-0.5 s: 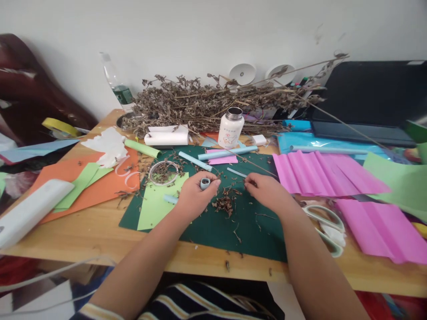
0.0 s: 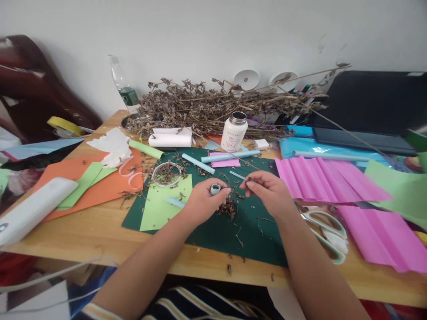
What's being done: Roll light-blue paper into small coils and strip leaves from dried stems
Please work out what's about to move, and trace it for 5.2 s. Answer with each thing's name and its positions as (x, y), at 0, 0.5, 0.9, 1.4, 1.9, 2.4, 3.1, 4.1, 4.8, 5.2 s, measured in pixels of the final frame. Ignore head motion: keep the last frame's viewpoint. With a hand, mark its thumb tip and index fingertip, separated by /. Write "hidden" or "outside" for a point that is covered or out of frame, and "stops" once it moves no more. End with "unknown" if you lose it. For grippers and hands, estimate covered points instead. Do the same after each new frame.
light-blue rolled paper tube: (215, 190) (214, 205) (216, 207) (216, 208) (217, 209) (218, 201) (219, 204) (215, 203) (215, 208) (183, 175)
left hand: (229, 189)/(225, 193) (231, 198)/(227, 200) (234, 206)/(230, 208) (232, 204)/(228, 205) (232, 205)/(229, 207) (235, 204)/(230, 207) (236, 194)/(232, 198) (236, 192)/(231, 199) (231, 191)/(233, 190) (194, 160)/(193, 152)
right hand: (248, 183)/(246, 182) (243, 193)/(234, 189) (240, 197)/(229, 196) (235, 198)/(226, 198) (239, 199)/(232, 203) (269, 174)/(264, 165) (240, 193)/(238, 194) (237, 194)/(232, 197) (241, 187)/(236, 190) (254, 178)/(251, 179)

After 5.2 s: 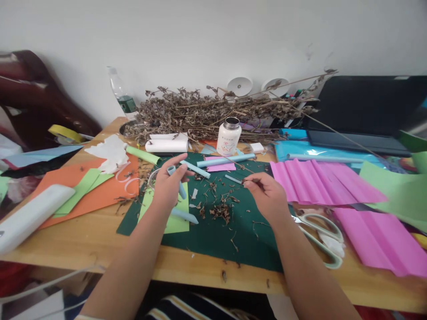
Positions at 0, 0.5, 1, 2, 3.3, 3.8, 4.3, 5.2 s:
light-blue rolled paper tube: (177, 180) (227, 220) (227, 220) (231, 229) (238, 233) (227, 224) (176, 191) (207, 200)
clump of dried leaves: (222, 212) hidden hidden hidden hidden hidden (217, 213) (235, 196)
left hand: (187, 165)/(186, 157) (246, 225)/(244, 224) (243, 219)/(243, 218) (241, 235)/(238, 238) (246, 241)/(239, 241) (236, 227)/(226, 230) (180, 174)/(175, 186) (223, 203)/(223, 189)
right hand: (247, 182)/(244, 183) (238, 203)/(234, 204) (234, 213)/(228, 214) (235, 226)/(229, 229) (244, 246)/(233, 240) (245, 231)/(232, 229) (222, 218)/(221, 203) (240, 199)/(242, 194)

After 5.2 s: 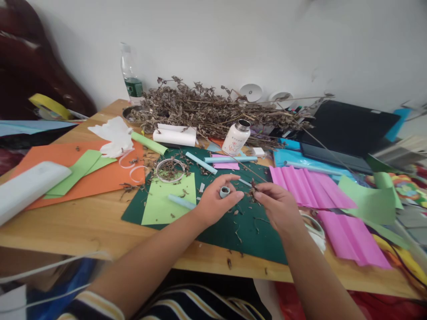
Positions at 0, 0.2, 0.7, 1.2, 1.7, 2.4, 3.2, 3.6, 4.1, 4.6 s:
light-blue rolled paper tube: (225, 192) (229, 196) (237, 211) (238, 215) (240, 215) stops
clump of dried leaves: (254, 189) (256, 191) (237, 201) (237, 212) (238, 212) (238, 215) (237, 215) (239, 215) stops
left hand: (243, 195)/(240, 183) (247, 200)/(242, 184) (247, 216)/(250, 214) (252, 220)/(247, 219) (253, 221)/(249, 221) (250, 224)/(251, 223) (255, 225)/(244, 221) (251, 224)/(246, 223) stops
right hand: (253, 194)/(254, 190) (258, 193)/(261, 188) (243, 204)/(241, 201) (248, 211)/(242, 210) (249, 213)/(243, 214) (252, 213)/(244, 215) (247, 222)/(240, 217) (255, 215)/(250, 210) (257, 223)/(245, 216) (255, 216)/(250, 214)

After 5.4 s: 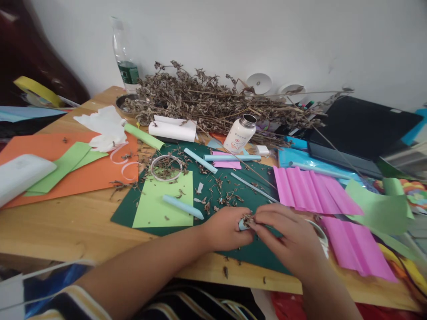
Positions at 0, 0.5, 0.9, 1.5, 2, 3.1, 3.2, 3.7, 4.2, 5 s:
clump of dried leaves: (248, 220) (245, 231) (251, 222) (250, 221) (249, 221) hidden hidden hidden hidden hidden
right hand: (260, 222)/(255, 224) (258, 226)/(247, 226) (269, 220)/(254, 215) (260, 216)/(255, 216) (263, 220)/(255, 219) (256, 234)/(247, 227) (266, 230)/(258, 219) (258, 233)/(246, 226) (256, 232)/(247, 229) (256, 227)/(248, 224)

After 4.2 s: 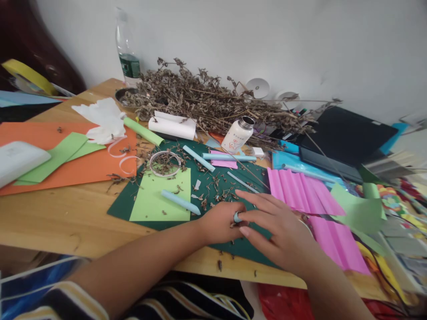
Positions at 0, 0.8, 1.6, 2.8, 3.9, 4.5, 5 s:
right hand: (250, 226)/(242, 223) (251, 222)/(243, 218) (250, 221)/(244, 220) (262, 228)/(253, 220) (259, 236)/(247, 219) (251, 229)/(238, 223) (240, 234)/(230, 230)

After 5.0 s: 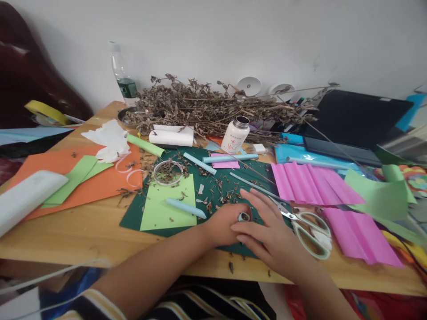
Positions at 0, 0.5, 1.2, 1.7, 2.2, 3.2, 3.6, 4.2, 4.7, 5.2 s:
left hand: (251, 231)/(247, 226) (252, 229)/(250, 226) (251, 228)/(247, 226) (257, 232)/(254, 226) (254, 231)/(246, 228) (253, 229)/(243, 225) (251, 222)/(246, 224) (254, 226)/(249, 229) (254, 232)/(257, 237) (255, 228)/(248, 227)
right hand: (245, 234)/(235, 231) (251, 219)/(249, 223) (250, 215)/(251, 215) (253, 224)/(246, 222) (253, 224)/(253, 215) (248, 222)/(242, 223) (281, 218)/(271, 207) (260, 230)/(258, 233) (249, 220)/(245, 222) (249, 227)/(238, 219)

